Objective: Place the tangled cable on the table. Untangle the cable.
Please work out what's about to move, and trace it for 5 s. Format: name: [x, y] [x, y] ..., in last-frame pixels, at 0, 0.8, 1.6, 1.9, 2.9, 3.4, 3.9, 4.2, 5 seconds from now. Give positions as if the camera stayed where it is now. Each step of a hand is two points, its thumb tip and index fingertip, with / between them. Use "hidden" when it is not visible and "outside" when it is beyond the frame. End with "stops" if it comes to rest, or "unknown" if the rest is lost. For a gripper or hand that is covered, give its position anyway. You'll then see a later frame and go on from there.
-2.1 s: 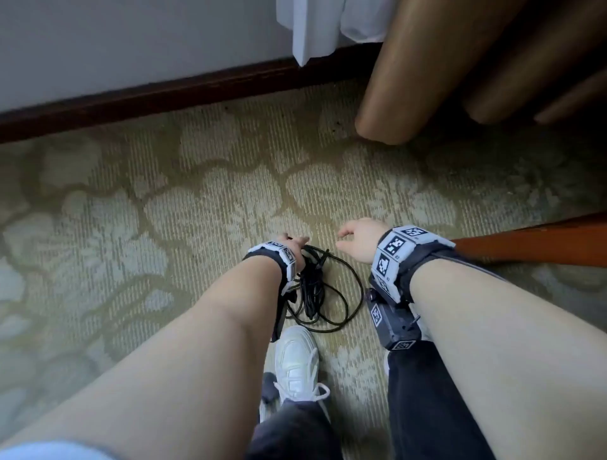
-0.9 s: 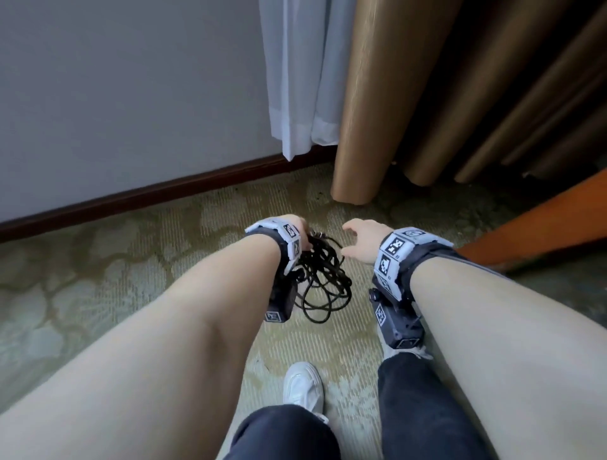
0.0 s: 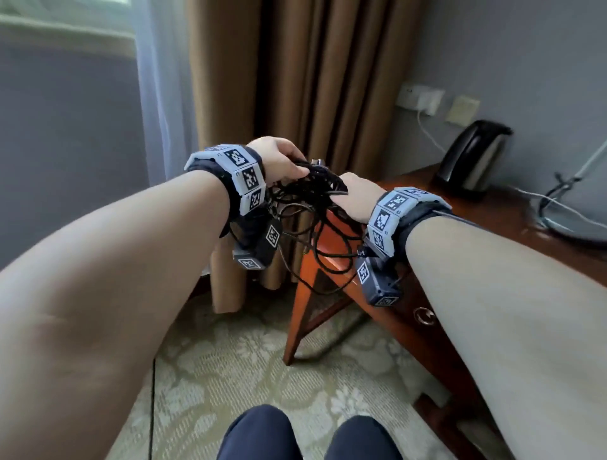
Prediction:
tangled black cable: [313, 204] [600, 206] outside outside outside outside outside outside outside
left hand: [308, 170]/[308, 163] outside outside outside outside outside outside outside outside
right hand: [330, 189]/[338, 199] outside outside outside outside outside outside outside outside

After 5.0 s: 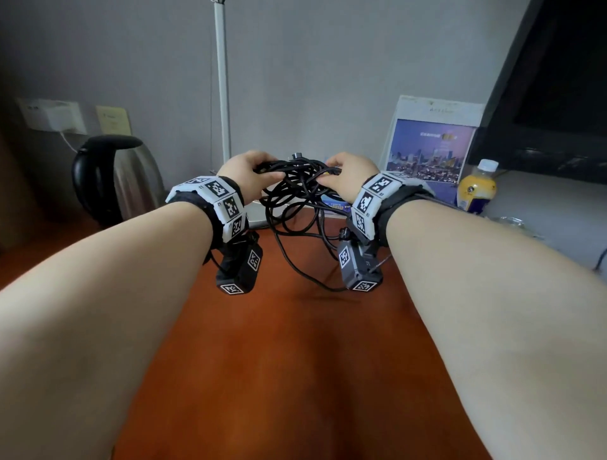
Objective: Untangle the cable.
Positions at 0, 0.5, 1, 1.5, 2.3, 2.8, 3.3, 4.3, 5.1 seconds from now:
tangled black cable: [297, 194] [307, 187] [298, 223] [292, 274] [277, 243] [275, 240] [279, 242] [319, 239] [302, 269]
left hand: [282, 168]/[279, 162] [288, 159]/[286, 154] [272, 189]/[274, 187] [268, 250]/[255, 243] [262, 220]/[251, 222] [262, 200]/[253, 195] [260, 211]/[265, 195] [300, 202]/[304, 189] [284, 233]/[283, 217]
right hand: [318, 176]/[324, 168] [326, 170]/[334, 161] [315, 196]/[309, 182] [301, 227]/[290, 230] [285, 208]/[283, 210] [281, 222]/[277, 216] [297, 224]/[291, 216] [331, 214]/[333, 222] [327, 240]/[321, 243]

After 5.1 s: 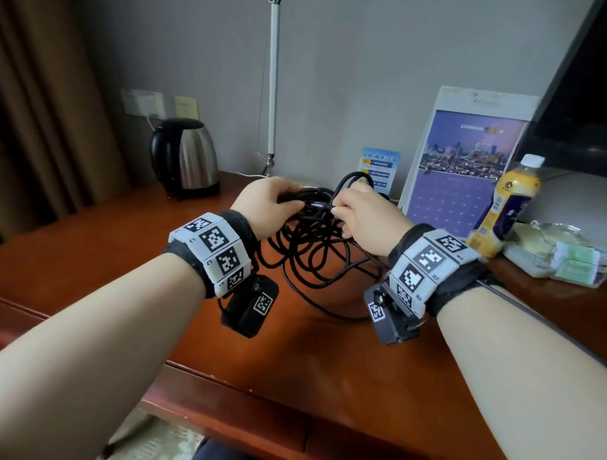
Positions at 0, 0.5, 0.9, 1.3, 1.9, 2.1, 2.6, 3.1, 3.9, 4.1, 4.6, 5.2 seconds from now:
tangled black cable: [313, 233] [288, 230] [287, 218] [278, 203] [290, 200] [286, 207] [291, 199] [285, 209] [274, 210] [272, 203] [280, 224] [268, 247]
left hand: [300, 199]/[302, 187] [281, 201]/[284, 193] [264, 190]/[268, 176] [259, 173]/[262, 155] [254, 214]/[261, 192] [254, 209]/[259, 192] [271, 197]/[279, 190] [262, 230]/[269, 210] [262, 215]/[257, 212] [266, 203]/[259, 201] [262, 197]/[262, 196] [253, 207]/[255, 210]
right hand: [338, 210]/[333, 214] [320, 192]/[318, 203] [319, 194]/[314, 200] [300, 193]/[298, 205] [321, 192]/[310, 177] [320, 194]/[308, 175] [316, 193]/[293, 176] [318, 203]/[313, 188] [300, 195]/[292, 191] [292, 180]/[287, 180] [311, 196]/[313, 205] [278, 211]/[282, 217]

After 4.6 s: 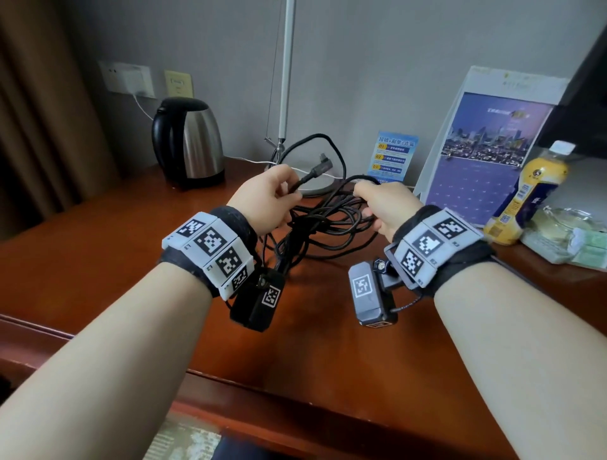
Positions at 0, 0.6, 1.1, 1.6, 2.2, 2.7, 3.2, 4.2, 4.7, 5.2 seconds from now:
tangled black cable: [318, 220] [306, 246] [318, 227] [303, 224] [292, 233] [297, 249] [294, 253] [287, 250] [287, 257] [278, 212]
left hand: [298, 192]/[299, 191] [289, 203]/[292, 207] [290, 239]/[285, 216] [277, 219]/[269, 198] [274, 203]/[258, 197] [275, 214]/[272, 217] [270, 220]/[279, 212] [254, 183]/[261, 178] [243, 192]/[241, 176] [259, 225]/[267, 195]
right hand: [351, 189]/[350, 199] [316, 207]/[317, 212] [329, 182]/[318, 192] [310, 193]/[299, 197] [303, 200]/[300, 201] [324, 206]/[321, 203] [284, 210]/[288, 211] [287, 221]/[279, 201] [270, 186]/[265, 204] [316, 109]/[306, 106]

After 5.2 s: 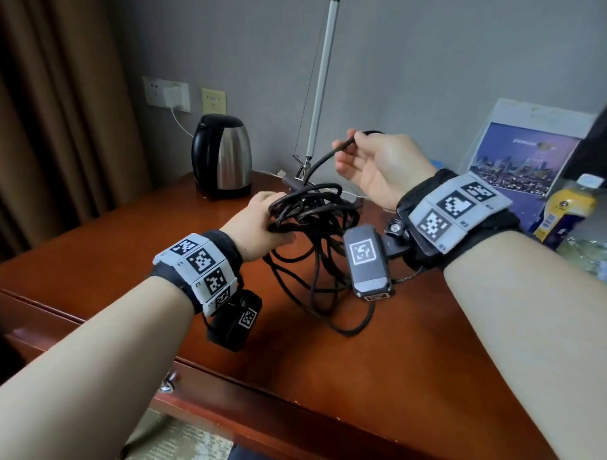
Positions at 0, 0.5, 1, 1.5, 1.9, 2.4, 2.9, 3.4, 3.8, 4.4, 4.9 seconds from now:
tangled black cable: [313, 228] [298, 224] [299, 236] [312, 237] [321, 241] [315, 229] [299, 237] [313, 244] [316, 237] [312, 241] [324, 239]
left hand: [292, 239]/[301, 211] [266, 222]/[274, 214] [278, 228]/[288, 216] [286, 212]/[268, 209] [282, 237]/[297, 223] [305, 232]/[309, 207] [288, 213]/[295, 206] [310, 203]/[306, 212] [277, 195]/[280, 195] [286, 158]/[285, 162] [298, 232]/[302, 216]
right hand: [356, 135]/[350, 133] [343, 212]/[350, 212] [329, 229]/[332, 227] [327, 201]/[327, 209] [340, 233]/[339, 238] [324, 225]/[316, 223] [330, 222]/[319, 217] [304, 225]/[329, 217] [351, 217]/[347, 219] [322, 237]/[315, 211] [331, 182]/[327, 199]

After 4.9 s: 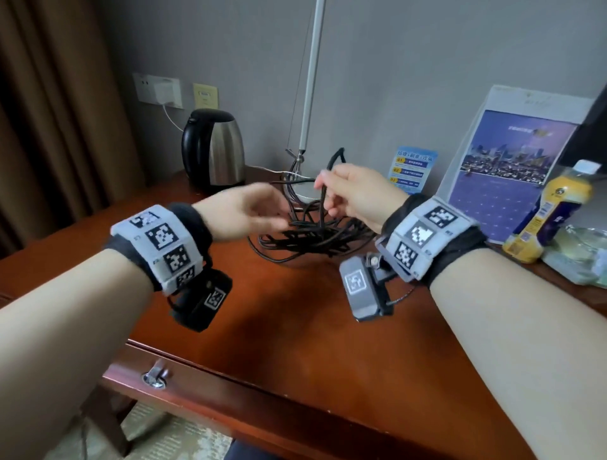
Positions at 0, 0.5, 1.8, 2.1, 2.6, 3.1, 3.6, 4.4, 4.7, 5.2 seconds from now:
tangled black cable: [313, 232] [328, 248] [313, 238] [313, 241] [310, 251] [292, 244] [285, 246] [303, 249] [301, 247] [317, 240]
left hand: [286, 226]/[290, 209] [311, 253]/[307, 229] [286, 222]/[292, 202] [296, 222]/[303, 210] [305, 220]/[304, 213] [259, 206]/[260, 211] [245, 214]/[249, 225] [255, 229]/[263, 227] [253, 218]/[250, 207] [291, 221]/[306, 208]
right hand: [319, 173]/[314, 191] [345, 149]/[330, 159] [370, 147]/[361, 177] [356, 147]/[348, 170] [337, 194]/[348, 205] [401, 185]/[385, 191] [330, 248]/[340, 253] [358, 227]/[361, 232] [346, 208]/[342, 213] [351, 183]/[346, 189]

